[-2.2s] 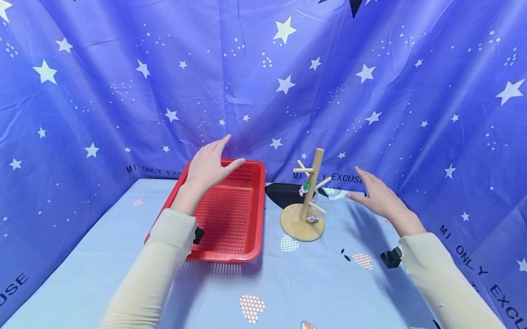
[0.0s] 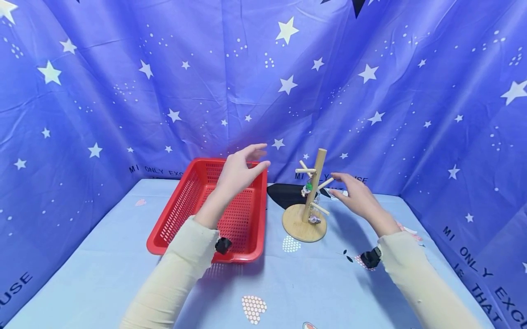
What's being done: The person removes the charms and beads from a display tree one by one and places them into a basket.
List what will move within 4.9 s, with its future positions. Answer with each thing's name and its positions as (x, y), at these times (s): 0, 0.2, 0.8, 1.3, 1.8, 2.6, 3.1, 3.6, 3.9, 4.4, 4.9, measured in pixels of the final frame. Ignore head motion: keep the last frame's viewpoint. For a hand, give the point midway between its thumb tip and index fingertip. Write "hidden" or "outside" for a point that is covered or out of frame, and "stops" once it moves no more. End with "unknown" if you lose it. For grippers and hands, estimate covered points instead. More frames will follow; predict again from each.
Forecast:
left hand: (271, 154) (273, 156) (279, 161) (283, 165) (289, 170) (304, 181) (313, 181) (317, 178) (316, 177) stops

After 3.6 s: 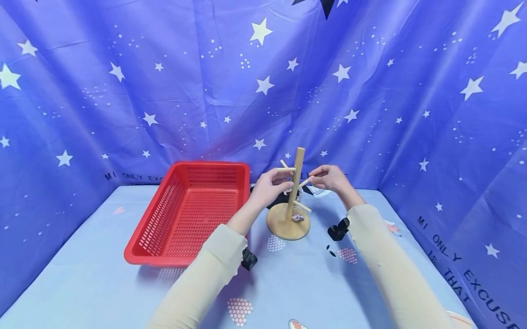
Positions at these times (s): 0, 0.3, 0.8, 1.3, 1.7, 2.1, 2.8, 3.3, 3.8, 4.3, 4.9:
green and white keychain charm: (289, 188) (289, 188) (290, 188) (289, 189) (286, 187) (283, 186) (278, 184) (273, 184) (269, 184) (263, 182) (254, 181)
left hand: (297, 177) (295, 175) (294, 172) (293, 172) (290, 170) (288, 170) (284, 167) (280, 166) (275, 165) (268, 163) (258, 162)

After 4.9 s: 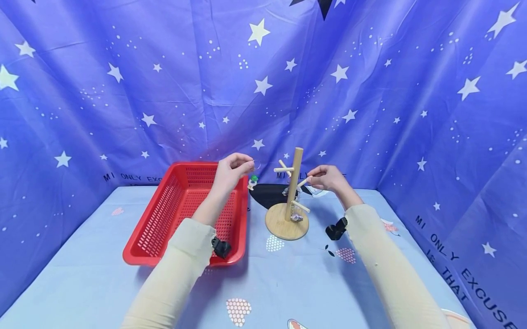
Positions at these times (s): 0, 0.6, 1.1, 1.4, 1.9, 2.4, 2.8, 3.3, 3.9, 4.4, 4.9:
green and white keychain charm: (253, 181) (241, 180) (234, 180) (231, 183) (229, 188) (229, 199) (226, 201) (224, 201) stops
left hand: (256, 162) (243, 162) (234, 164) (232, 168) (231, 176) (232, 188) (228, 189) (222, 188) (225, 180) (230, 174) (237, 168)

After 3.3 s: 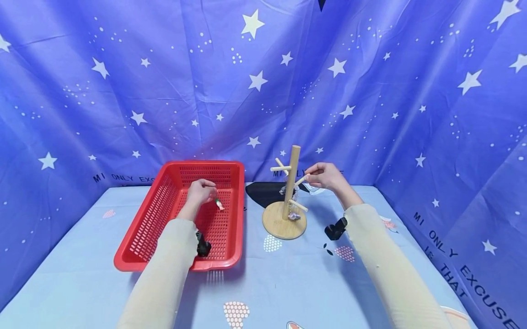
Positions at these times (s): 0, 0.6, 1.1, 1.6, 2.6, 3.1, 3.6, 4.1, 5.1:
left hand: (217, 187) (220, 179) (225, 173) (233, 167) (250, 169) (263, 178) (274, 188) (287, 197) (300, 212)

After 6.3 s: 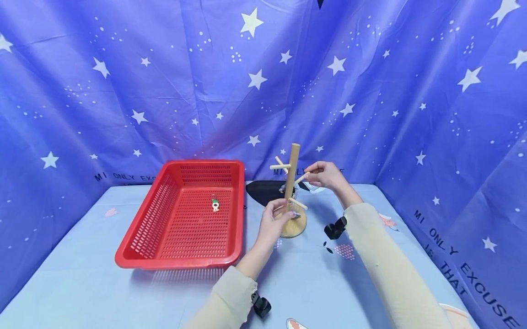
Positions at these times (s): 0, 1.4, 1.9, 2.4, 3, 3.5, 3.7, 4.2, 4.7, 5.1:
pink keychain charm: (296, 215) (295, 218) (295, 226) (299, 230) (298, 234) (297, 233) (298, 232) (295, 229) (287, 220) (276, 210)
left hand: (293, 207) (297, 205) (303, 209) (308, 213) (311, 212) (311, 210) (311, 209) (309, 203) (299, 192) (288, 181)

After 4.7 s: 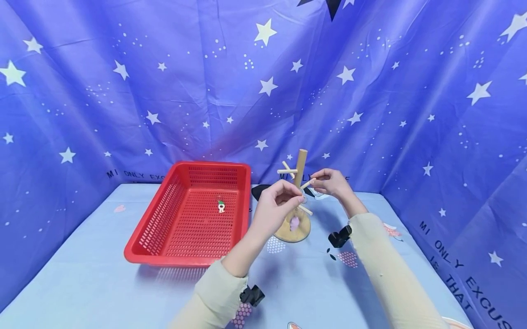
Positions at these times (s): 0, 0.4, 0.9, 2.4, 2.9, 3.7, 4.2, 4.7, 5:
pink keychain charm: (295, 222) (284, 212) (265, 200) (228, 191) (219, 189) (215, 196) (213, 205) (210, 206) (208, 207)
left hand: (306, 197) (295, 185) (275, 171) (230, 166) (220, 165) (216, 175) (216, 186) (211, 186) (208, 185)

